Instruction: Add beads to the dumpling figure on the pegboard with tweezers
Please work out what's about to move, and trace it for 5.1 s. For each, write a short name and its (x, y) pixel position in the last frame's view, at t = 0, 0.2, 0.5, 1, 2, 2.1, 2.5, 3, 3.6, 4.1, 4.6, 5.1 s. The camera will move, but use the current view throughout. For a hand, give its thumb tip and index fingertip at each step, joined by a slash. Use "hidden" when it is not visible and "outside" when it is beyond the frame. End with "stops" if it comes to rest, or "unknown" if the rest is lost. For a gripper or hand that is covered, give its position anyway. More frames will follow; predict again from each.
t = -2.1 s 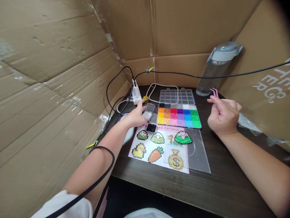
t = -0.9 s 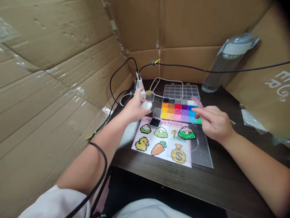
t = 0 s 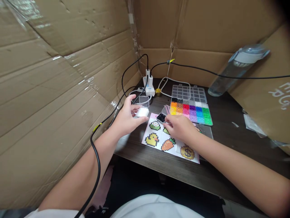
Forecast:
pink tweezers: (168, 111) (168, 109) (167, 106) (185, 100) (222, 109) (219, 109) (223, 116) (223, 115) (207, 119) (221, 117) (232, 115) (230, 119)
small clear box of white beads: (143, 111) (142, 114) (143, 115) (143, 118) (185, 101) (177, 99) (172, 101) (175, 104) (183, 110) (182, 115) (183, 117) (186, 122)
small clear box of black beads: (161, 117) (160, 117) (160, 113) (160, 109) stops
left hand: (148, 119)/(136, 96) (147, 121)/(136, 99) (148, 122)/(136, 101) (147, 125)/(138, 104) (193, 111)/(181, 82) (185, 108)/(174, 82) (180, 110)/(170, 84) (186, 113)/(173, 85) (190, 120)/(182, 91) (190, 126)/(179, 95) (187, 128)/(185, 99) (193, 133)/(187, 104)
right hand: (165, 124)/(167, 124) (162, 122)/(166, 122) (161, 117)/(164, 119) (171, 115)/(175, 105) (230, 110)/(218, 112) (226, 111)/(216, 111) (216, 115)/(213, 113) (215, 115)/(212, 113) (200, 127)/(201, 111) (240, 116)/(220, 109) (260, 106)/(228, 110) (228, 117)/(225, 115)

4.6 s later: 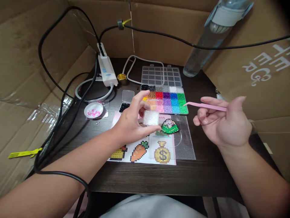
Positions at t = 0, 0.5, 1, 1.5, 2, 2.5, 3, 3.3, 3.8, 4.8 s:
pink tweezers: (208, 107) (208, 116) (205, 109) (203, 108) (188, 119) (183, 127) (184, 127) (184, 127) (185, 127) (193, 122)
small clear box of white beads: (151, 117) (156, 124) (147, 112) (142, 109) (154, 124) (156, 127) (156, 128) (156, 127) (156, 128) (150, 122)
left hand: (159, 131)/(151, 92) (165, 138)/(155, 99) (156, 123)/(143, 89) (149, 117)/(138, 86) (161, 134)/(152, 95) (162, 139)/(157, 99) (163, 140)/(160, 100) (164, 141)/(161, 101) (164, 141)/(162, 101) (156, 132)/(156, 99)
right hand: (240, 92)/(204, 101) (205, 114)/(200, 110) (197, 108)/(194, 104) (195, 107)/(192, 104) (186, 120)/(182, 116) (175, 128)/(170, 126) (176, 128)/(171, 125) (176, 129)/(171, 127) (176, 128)/(171, 127) (183, 123)/(179, 121)

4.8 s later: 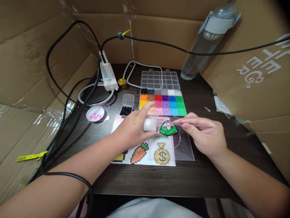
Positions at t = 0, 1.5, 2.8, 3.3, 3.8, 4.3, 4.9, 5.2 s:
pink tweezers: (190, 124) (191, 123) (187, 111) (187, 111) (188, 111) (187, 113) (187, 117) (187, 117)
small clear box of white beads: (150, 124) (138, 120) (134, 118) stops
small clear box of black beads: (126, 111) (121, 108) hidden hidden hidden hidden hidden hidden
left hand: (156, 134)/(155, 103) (144, 128)/(141, 100) (138, 100)/(138, 97) (139, 102)/(137, 100) (138, 102)/(137, 100) stops
right hand: (181, 125)/(177, 123) (180, 123)/(176, 123) (184, 112)/(181, 113) (184, 111)/(181, 113) (182, 111)/(181, 112) (182, 114)/(180, 115) (179, 119)/(177, 121) (179, 119)/(176, 120)

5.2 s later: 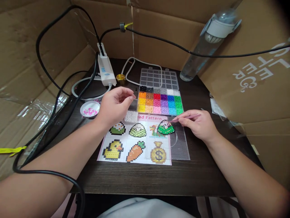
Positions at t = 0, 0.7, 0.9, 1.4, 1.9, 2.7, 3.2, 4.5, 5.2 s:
left hand: (135, 98)/(134, 96) (135, 97)/(134, 95) (136, 97)/(135, 96) (135, 98)/(135, 96) (136, 98)/(135, 95) (136, 98)/(134, 96) (136, 98)/(135, 96) (162, 131)/(164, 128) (158, 128)/(160, 132)
right hand: (176, 119)/(174, 120) (176, 118)/(174, 119) (176, 118)/(173, 118) (175, 118)/(173, 119) (175, 120)/(173, 119) (176, 120)/(173, 119) (176, 120)/(173, 120) (182, 118)/(180, 120) (180, 117)/(179, 120)

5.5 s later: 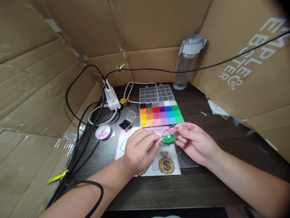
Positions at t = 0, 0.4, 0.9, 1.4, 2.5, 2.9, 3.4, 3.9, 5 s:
pink tweezers: (178, 129) (177, 130) (176, 130) (176, 131) (186, 116) (183, 117) (183, 119) (181, 122) (181, 125)
left hand: (160, 140)/(162, 142) (160, 140)/(163, 142) (160, 141)/(163, 143) (160, 141)/(163, 143) (181, 198)/(166, 194) (179, 190)/(164, 187) (178, 188)/(164, 184) (176, 186)/(164, 182) (176, 184)/(165, 181)
right hand: (177, 127)/(178, 129) (176, 128)/(177, 131) (176, 128)/(177, 132) (176, 128)/(176, 132) (182, 116)/(183, 116) (182, 117)/(182, 117) (181, 119)/(181, 118) (177, 123)/(176, 123) (174, 127)/(172, 127)

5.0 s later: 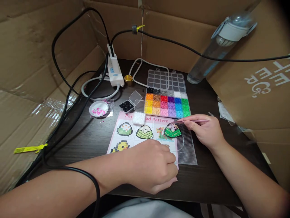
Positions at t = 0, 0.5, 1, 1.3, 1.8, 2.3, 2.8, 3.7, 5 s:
pink tweezers: (191, 121) (195, 116) (158, 116) (157, 118) (157, 118) (157, 118) (156, 118) (176, 112) (192, 126)
left hand: (176, 179)/(163, 174) (176, 172)/(165, 168) (173, 165)/(162, 164) (173, 163)/(162, 163) (172, 163)/(162, 163) (173, 163)/(162, 162) (173, 163)/(162, 162) (173, 165)/(164, 164) (173, 162)/(166, 164)
right hand: (182, 121)/(180, 120) (182, 115)/(180, 113) (150, 116)/(148, 116) (149, 117)/(147, 117) (150, 117)/(147, 117) (149, 117)/(147, 117) (149, 117)/(147, 117) (163, 110)/(162, 110) (183, 124)/(180, 123)

